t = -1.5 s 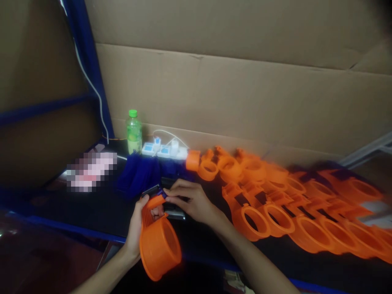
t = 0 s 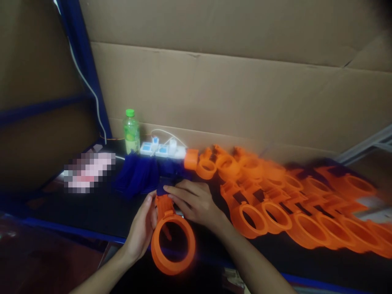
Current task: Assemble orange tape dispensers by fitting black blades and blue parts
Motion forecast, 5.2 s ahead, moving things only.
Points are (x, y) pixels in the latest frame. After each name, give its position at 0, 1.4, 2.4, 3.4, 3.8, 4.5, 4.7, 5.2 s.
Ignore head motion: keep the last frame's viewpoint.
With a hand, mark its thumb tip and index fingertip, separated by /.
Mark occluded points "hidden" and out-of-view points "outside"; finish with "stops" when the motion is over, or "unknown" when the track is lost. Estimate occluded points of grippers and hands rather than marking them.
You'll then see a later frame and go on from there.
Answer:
orange tape dispenser body: (171, 237) hidden (165, 239) (166, 241) (170, 240) (177, 233) (179, 230) (177, 234)
small blue side cap: (163, 189) hidden (143, 198) (143, 199) (143, 201) (150, 217) (149, 213) (151, 216)
curved blue cover: hidden (143, 169) (163, 195) (164, 202) (166, 203) (179, 191) (183, 196) (179, 212)
right hand: (173, 195)/(164, 188) (149, 160)/(150, 153) (157, 201)/(156, 190) (157, 211)/(152, 195) (159, 210)/(156, 195) (171, 194)/(170, 182) (177, 199)/(175, 185) (172, 216)/(168, 200)

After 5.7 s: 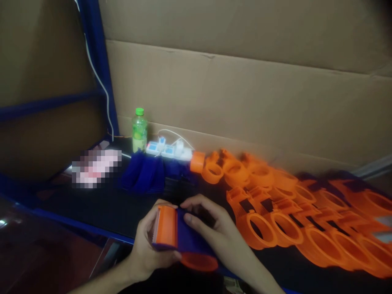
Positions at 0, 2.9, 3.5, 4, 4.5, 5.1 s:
orange tape dispenser body: (183, 241) hidden hidden (328, 193) stops
orange tape dispenser body: (301, 191) (301, 191) (301, 191) hidden hidden (161, 238)
left hand: (180, 249)/(176, 205) (162, 204)/(166, 197) (163, 205)/(166, 198) (164, 204)/(167, 199) (164, 206)/(170, 200) (149, 199)/(162, 201)

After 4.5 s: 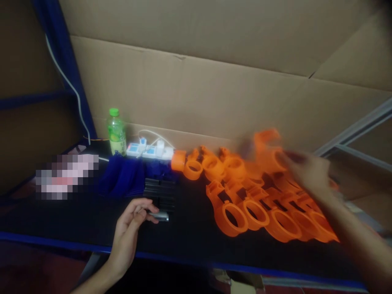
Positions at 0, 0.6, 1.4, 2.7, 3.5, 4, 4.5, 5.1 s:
orange tape dispenser body: hidden (139, 240) (136, 246) (140, 252) (144, 258) (148, 262) (151, 263) (148, 259)
serrated metal blade: hidden hidden (163, 216) (180, 217) (175, 207) (166, 206) (160, 206) (159, 203)
left hand: (142, 207)/(149, 200) (125, 201)/(141, 202) (135, 199)/(144, 205) (146, 204)/(151, 200) (153, 211)/(157, 201) (159, 218)/(161, 204) (163, 220)/(163, 207) (156, 213)/(159, 207)

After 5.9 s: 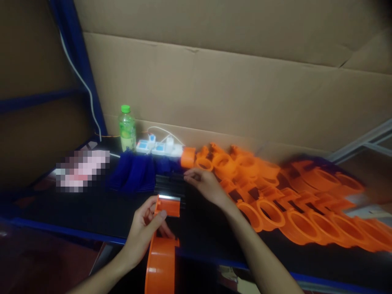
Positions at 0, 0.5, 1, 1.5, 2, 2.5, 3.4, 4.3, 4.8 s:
orange tape dispenser body: (162, 252) (167, 248) (163, 247) (160, 249) (156, 251) (155, 250) (160, 239) (157, 243) (155, 248)
serrated metal blade: (169, 197) (161, 192) (160, 193) (158, 194) (158, 194) (154, 193) (147, 189) stops
flat black strip: (178, 177) (164, 197) (162, 199) (160, 200) (159, 200) (155, 199) (149, 194) (149, 194) (148, 197)
small blue side cap: hidden hidden hidden hidden hidden (179, 166) (160, 193) (158, 194) (159, 196)
left hand: (166, 208)/(168, 201) (163, 203)/(162, 199) (163, 202)/(164, 199) (162, 200)/(164, 200) (158, 200)/(162, 204) (155, 199)/(160, 204) (151, 193)/(151, 194) (149, 193)/(151, 198) (150, 196)/(152, 202)
right hand: (184, 177)/(184, 175) (175, 197)/(175, 190) (171, 201)/(174, 197) (169, 205)/(169, 195) (177, 173)/(175, 171) (179, 164)/(179, 166) (166, 187)/(155, 183) (166, 198)/(155, 187) (165, 203)/(158, 195)

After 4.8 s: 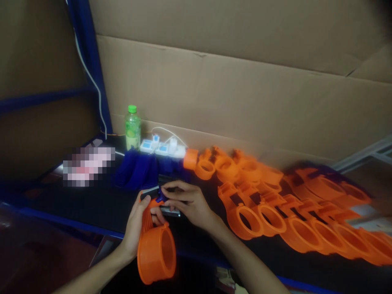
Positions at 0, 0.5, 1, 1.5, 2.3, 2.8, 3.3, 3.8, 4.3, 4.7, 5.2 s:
orange tape dispenser body: (156, 245) (154, 250) (164, 252) (160, 247) (159, 243) (158, 239) stops
small blue side cap: (161, 195) (162, 199) (163, 198) (161, 200) (156, 199) (155, 196) (155, 195) (152, 194) (152, 195) stops
curved blue cover: hidden hidden hidden hidden (147, 170) (145, 169) (146, 168) (156, 160) (169, 201) (160, 216) (170, 212)
left hand: (152, 195)/(155, 200) (154, 197)/(156, 203) (155, 197)/(159, 195) (157, 198)/(162, 207) (156, 193)/(165, 198) (154, 190)/(161, 207) (154, 190)/(162, 206) (152, 189)/(165, 186) (152, 190)/(164, 188) (147, 190)/(158, 185) (152, 193)/(158, 194)
right hand: (167, 202)/(160, 194) (165, 207)/(163, 198) (163, 206)/(163, 194) (163, 213)/(159, 192) (154, 163)/(154, 146) (147, 159)/(149, 145) (149, 160)/(151, 148) (170, 152)/(174, 136) (177, 198)/(173, 195) (158, 228)/(152, 200) (167, 214)/(167, 193)

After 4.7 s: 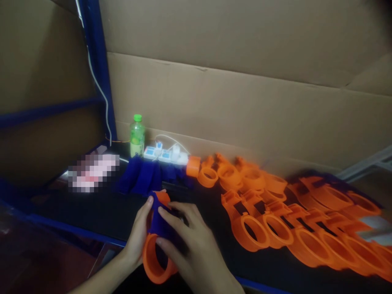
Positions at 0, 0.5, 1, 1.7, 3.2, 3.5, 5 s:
orange tape dispenser body: (159, 247) (162, 247) (164, 249) (167, 249) (174, 250) (175, 241) hidden
small blue side cap: (154, 201) (153, 203) (155, 204) (154, 209) (158, 235) (149, 212) hidden
curved blue cover: (164, 225) (174, 220) (177, 222) (180, 225) (186, 250) (174, 217) hidden
left hand: (151, 197)/(161, 193) (156, 200)/(162, 202) (157, 204)/(162, 201) (159, 209)/(161, 194) (168, 248)/(167, 199) (159, 213)/(154, 191) (162, 210)/(164, 197)
right hand: (162, 237)/(157, 208) (172, 222)/(171, 201) (174, 224)/(174, 203) (173, 228)/(175, 206) (187, 221)/(184, 223) (168, 260)/(185, 214) unknown

